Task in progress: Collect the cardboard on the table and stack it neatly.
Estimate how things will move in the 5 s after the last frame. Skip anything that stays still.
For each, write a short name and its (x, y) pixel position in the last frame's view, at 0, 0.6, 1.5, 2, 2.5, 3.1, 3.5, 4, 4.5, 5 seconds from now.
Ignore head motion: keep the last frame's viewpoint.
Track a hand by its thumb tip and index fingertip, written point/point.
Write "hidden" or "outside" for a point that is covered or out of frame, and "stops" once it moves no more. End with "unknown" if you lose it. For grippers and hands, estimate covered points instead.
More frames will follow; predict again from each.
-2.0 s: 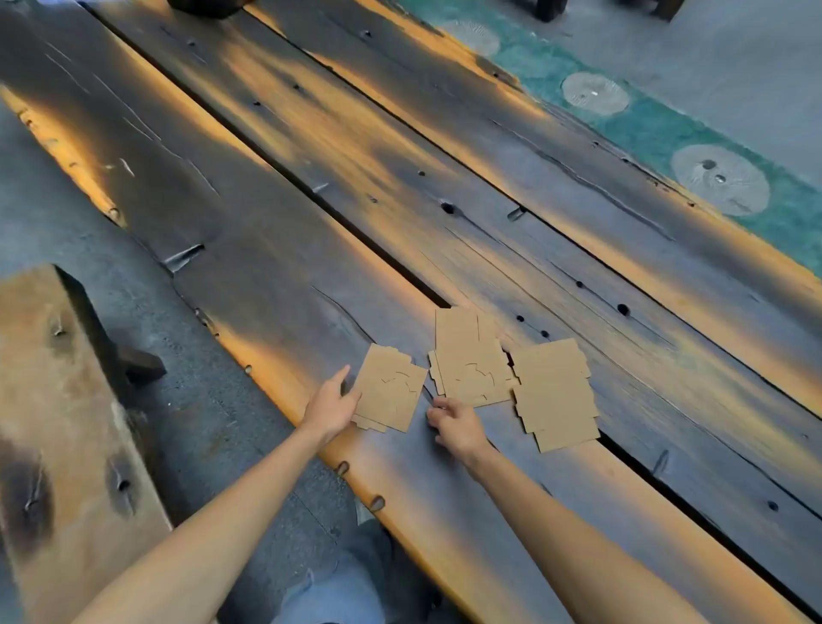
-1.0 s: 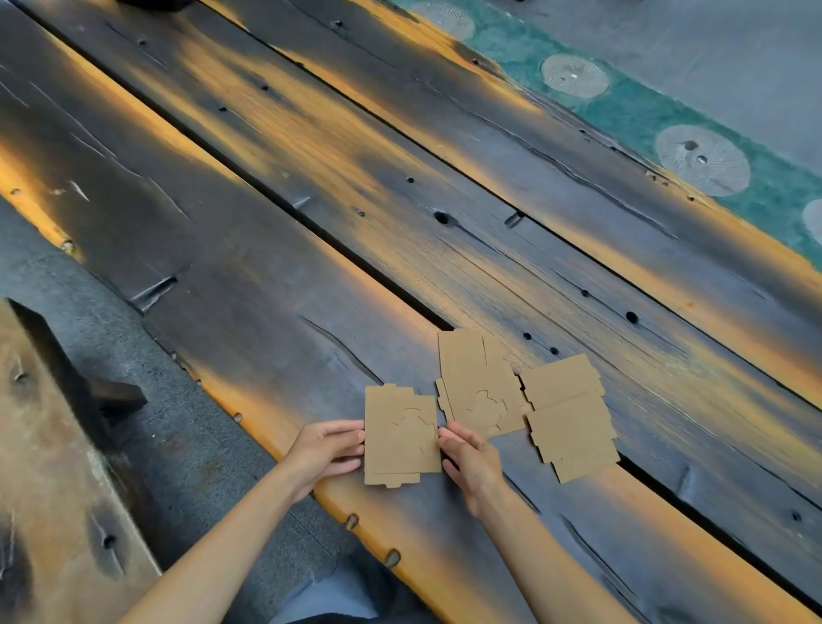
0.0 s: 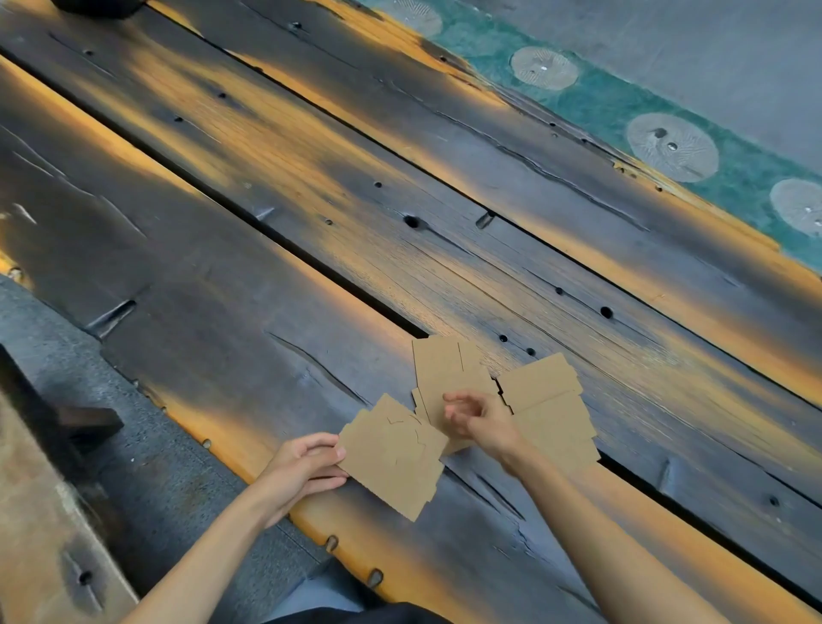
flat brown cardboard piece: (393, 455) (352, 431) (359, 424) (364, 425) (371, 432) (396, 477) hidden hidden hidden hidden
flat brown cardboard piece: (456, 404) (459, 410) (463, 408) (467, 407) (492, 389) (449, 480) (436, 494) (444, 491) (447, 481) (444, 471)
left hand: (345, 454)/(346, 446) (307, 455)/(304, 443) (309, 458)/(310, 440) (316, 466)/(314, 445) (319, 460)/(321, 443) (364, 456)/(377, 446) (379, 461)/(394, 452) (412, 485)/(421, 476) (418, 466)/(420, 459) (421, 455)/(419, 451)
right hand: (451, 418)/(444, 403) (463, 424)/(480, 350) (473, 415)/(496, 375) (466, 425)/(510, 380) (521, 387)/(533, 371) (440, 432)/(445, 422) (434, 447)/(441, 440) (447, 449)/(459, 423) (547, 443)/(561, 438) (536, 457)/(609, 427)

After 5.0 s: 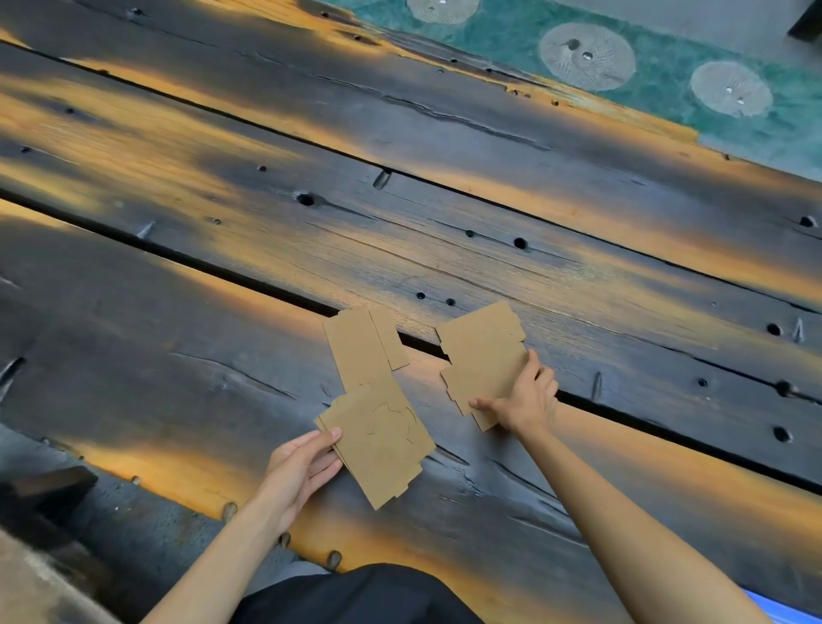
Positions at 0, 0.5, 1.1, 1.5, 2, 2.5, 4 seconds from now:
flat brown cardboard piece: (485, 383) (483, 389) (401, 402) (373, 435) (372, 447) (370, 417) (375, 395)
flat brown cardboard piece: (479, 331) (479, 331) (479, 331) (479, 331) (479, 331) (479, 331) (440, 340)
left hand: (340, 434)/(345, 430) (338, 422)/(344, 417) (351, 425)/(362, 418) (320, 406)/(340, 394) (335, 426)/(342, 403) (334, 411)/(336, 391) (341, 382)/(348, 370)
right hand: (469, 403)/(535, 355) (518, 377)/(522, 374) (451, 424)/(435, 414) (415, 468)/(399, 462) (410, 483)/(393, 476) (487, 394)/(482, 382) (471, 352)/(473, 339)

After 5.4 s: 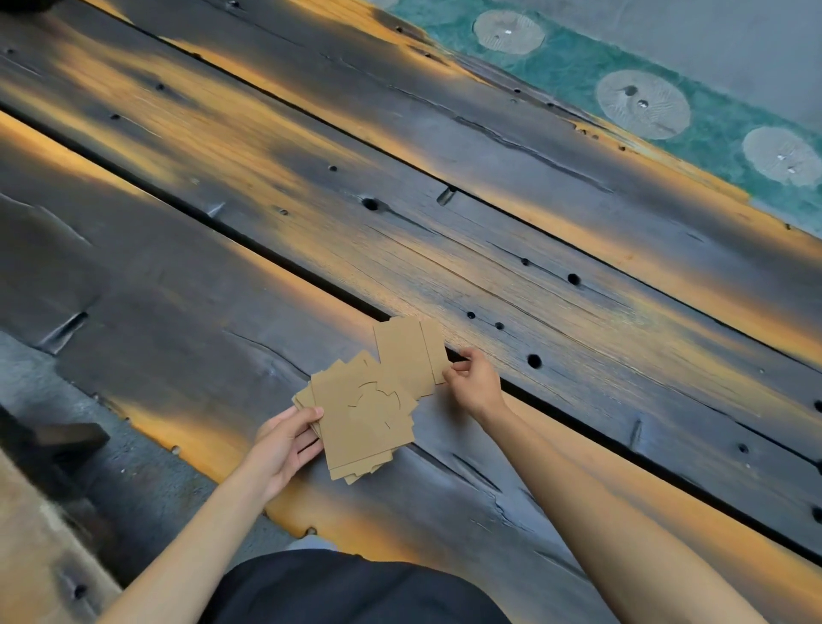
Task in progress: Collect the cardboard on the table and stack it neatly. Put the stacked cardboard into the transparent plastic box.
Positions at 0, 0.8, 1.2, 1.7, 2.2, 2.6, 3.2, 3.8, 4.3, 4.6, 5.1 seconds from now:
flat brown cardboard piece: (361, 416) (346, 385) (370, 386) hidden hidden hidden hidden hidden hidden hidden hidden
flat brown cardboard piece: (412, 355) (420, 343) (434, 336) (417, 396) (416, 418) (428, 436) (455, 442) (439, 505) (444, 506) stops
left hand: (321, 415)/(328, 402) (308, 378)/(314, 369) (338, 367)/(346, 360) (376, 384)/(392, 384) (381, 408)/(402, 404) (386, 425)/(405, 422) (417, 457)/(417, 418) (410, 512)/(416, 495) (407, 511)/(418, 483) (407, 505)/(414, 464) (407, 502)/(413, 462)
right hand: (447, 370)/(459, 354) (449, 347)/(443, 332) (477, 344)/(464, 333) (461, 388)/(448, 393) (468, 420)/(452, 428) (490, 439)/(456, 439) (470, 494)/(500, 449) (474, 541)/(466, 506) (478, 542)/(482, 507) (481, 532)/(492, 494) (490, 536)/(498, 496)

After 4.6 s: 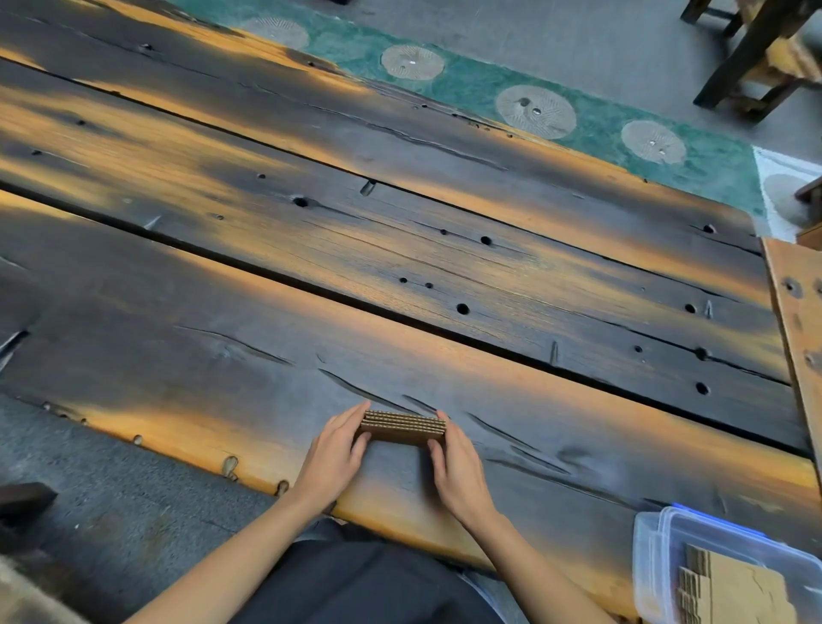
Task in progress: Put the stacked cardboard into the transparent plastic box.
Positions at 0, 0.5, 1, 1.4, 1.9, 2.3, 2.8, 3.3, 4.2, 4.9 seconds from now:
flat brown cardboard piece: (402, 430) (403, 430) (401, 428) (408, 442) (435, 474) (469, 487) (607, 537) (738, 579) (713, 602) (737, 612)
left hand: (366, 432)/(367, 400) (366, 430)/(366, 399) (362, 432)/(371, 419) (367, 448)/(377, 433) (394, 476)/(403, 462) (440, 503)/(444, 511) (590, 564)/(576, 534) (746, 613)/(729, 598) (716, 618)/(709, 614) (757, 609)/(735, 593)
right hand: (433, 441)/(438, 411) (440, 443)/(443, 413) (440, 439)/(436, 425) (454, 453)/(458, 435) (485, 505)/(486, 474) (533, 519)/(535, 493) (711, 608)/(714, 588) outside outside outside

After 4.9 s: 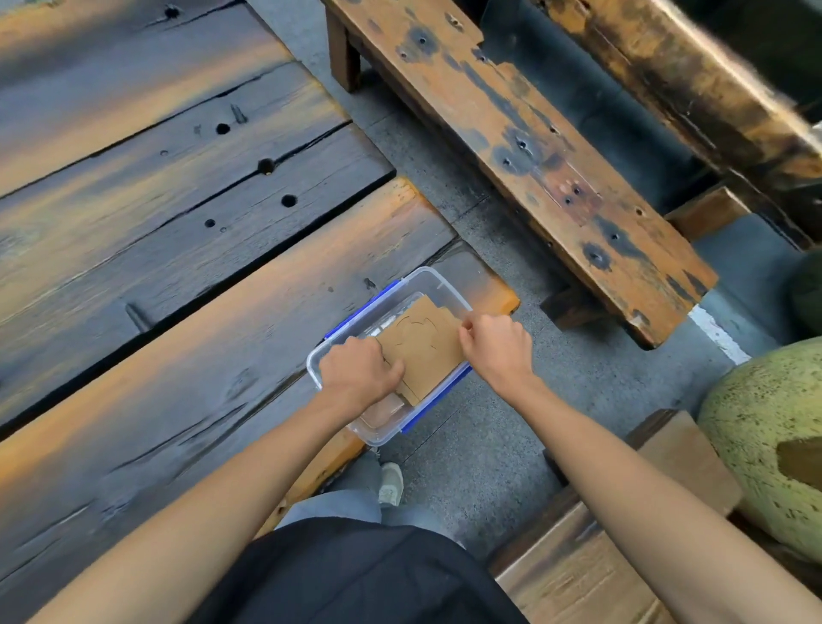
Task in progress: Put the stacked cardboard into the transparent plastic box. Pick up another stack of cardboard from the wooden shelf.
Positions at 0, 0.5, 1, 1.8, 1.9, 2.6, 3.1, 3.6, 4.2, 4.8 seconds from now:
flat brown cardboard piece: (423, 346) (408, 332) (408, 332) hidden hidden hidden hidden hidden hidden hidden
left hand: (397, 358)/(369, 373) (493, 403)/(512, 349) (634, 541)/(665, 478) outside outside unknown
right hand: (469, 328)/(473, 336) (555, 400)/(588, 372) (689, 572)/(751, 562) outside outside unknown

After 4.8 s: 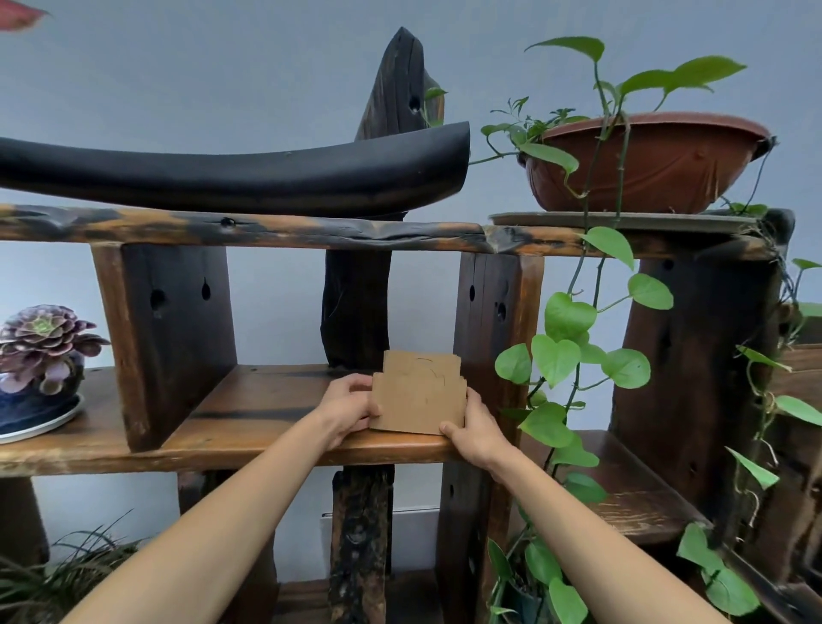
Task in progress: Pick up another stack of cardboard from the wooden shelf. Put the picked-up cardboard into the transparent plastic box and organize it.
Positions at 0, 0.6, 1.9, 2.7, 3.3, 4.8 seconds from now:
stack of brown cardboard pieces: (419, 394) (415, 397) outside outside outside hidden
left hand: (377, 415)/(379, 387) (375, 413)/(377, 367) outside outside outside unknown
right hand: (444, 425)/(465, 388) (452, 405)/(458, 371) outside outside outside unknown

